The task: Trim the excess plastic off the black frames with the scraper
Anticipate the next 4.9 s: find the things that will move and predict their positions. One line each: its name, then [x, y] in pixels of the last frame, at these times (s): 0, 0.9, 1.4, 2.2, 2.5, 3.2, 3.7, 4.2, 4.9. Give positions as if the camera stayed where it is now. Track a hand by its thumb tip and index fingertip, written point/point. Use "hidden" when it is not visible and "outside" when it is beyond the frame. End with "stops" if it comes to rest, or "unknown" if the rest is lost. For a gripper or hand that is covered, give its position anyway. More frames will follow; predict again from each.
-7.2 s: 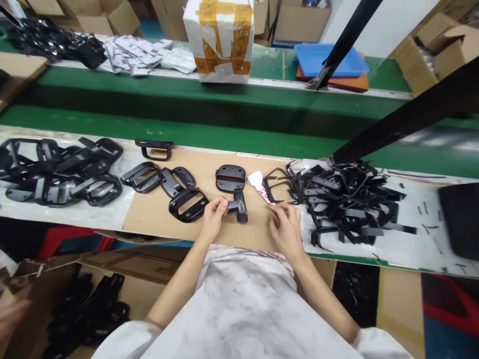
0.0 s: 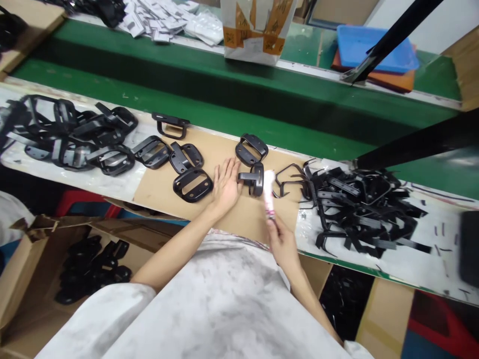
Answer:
black plastic frame with handle: [253, 179] [236, 210] [263, 211] [262, 206] [228, 197] [20, 121] [45, 127] [62, 135] hidden
black plastic frame with handle: [192, 184] [192, 184] [192, 184] [192, 184] [192, 184] [192, 184] [192, 184] [192, 184] [208, 201]
left hand: [238, 180]/[239, 162] [239, 185]/[245, 172] [258, 189]/[258, 180] [244, 224]/[235, 214] [206, 215]/[207, 208] [49, 134]/[43, 140] [68, 144]/[54, 144] [65, 159]/[47, 157] [202, 188]/[202, 183]
right hand: [272, 220]/[267, 211] [270, 222]/[267, 207] [248, 239]/[280, 193] [284, 210]/[279, 218] [273, 215]/[272, 217] unknown

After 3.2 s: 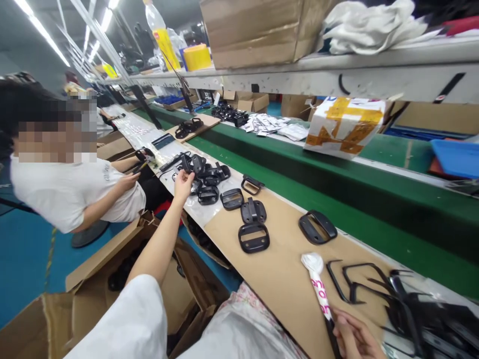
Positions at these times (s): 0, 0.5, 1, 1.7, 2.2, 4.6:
black plastic frame with handle: [192, 166] [195, 169] [198, 174] hidden hidden hidden
black plastic frame with handle: [254, 237] [254, 237] [254, 237] [263, 257] [286, 272] [339, 309]
left hand: [195, 173]/[191, 174] [197, 179]/[191, 176] [192, 186]/[185, 182] [264, 242]/[262, 237] [286, 294]/[292, 281] [336, 289]/[328, 282]

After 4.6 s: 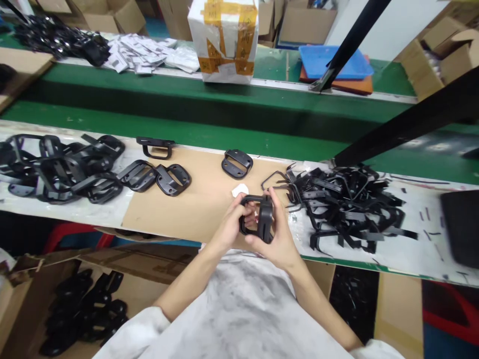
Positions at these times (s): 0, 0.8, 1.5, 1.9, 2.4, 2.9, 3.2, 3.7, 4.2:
hammer-like tool with white taped head: [251, 211] [251, 211] [251, 211] [254, 212] [258, 213] [258, 217] [253, 223] [260, 220] [259, 217]
black plastic frame with handle: [257, 217] [268, 216] [252, 213] [237, 210] [224, 207] [235, 193] stops
left hand: [251, 206]/[247, 204] [249, 194]/[255, 213] [252, 219]/[253, 215] [235, 211]/[235, 200] [216, 200]/[216, 182] [225, 195]/[222, 176] stops
right hand: [248, 234]/[271, 189] [267, 234]/[273, 186] [247, 227]/[255, 185] [232, 229]/[234, 188] [262, 225]/[259, 215] [262, 228]/[255, 221] [257, 236]/[252, 222] [259, 236]/[256, 221] [259, 232]/[255, 218]

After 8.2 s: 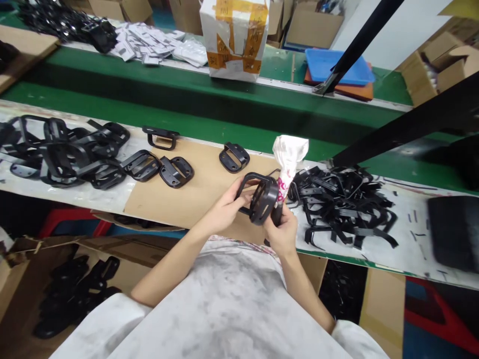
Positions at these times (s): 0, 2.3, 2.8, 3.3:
hammer-like tool with white taped head: [282, 189] [252, 216] [251, 218] [250, 220]
black plastic frame with handle: [258, 197] [271, 222] [271, 227] [270, 229]
left hand: [253, 193]/[259, 177] [274, 184]/[277, 197] [278, 182]/[281, 208] [269, 183]/[278, 206]
right hand: [258, 210]/[262, 209] [248, 206]/[243, 209] unknown

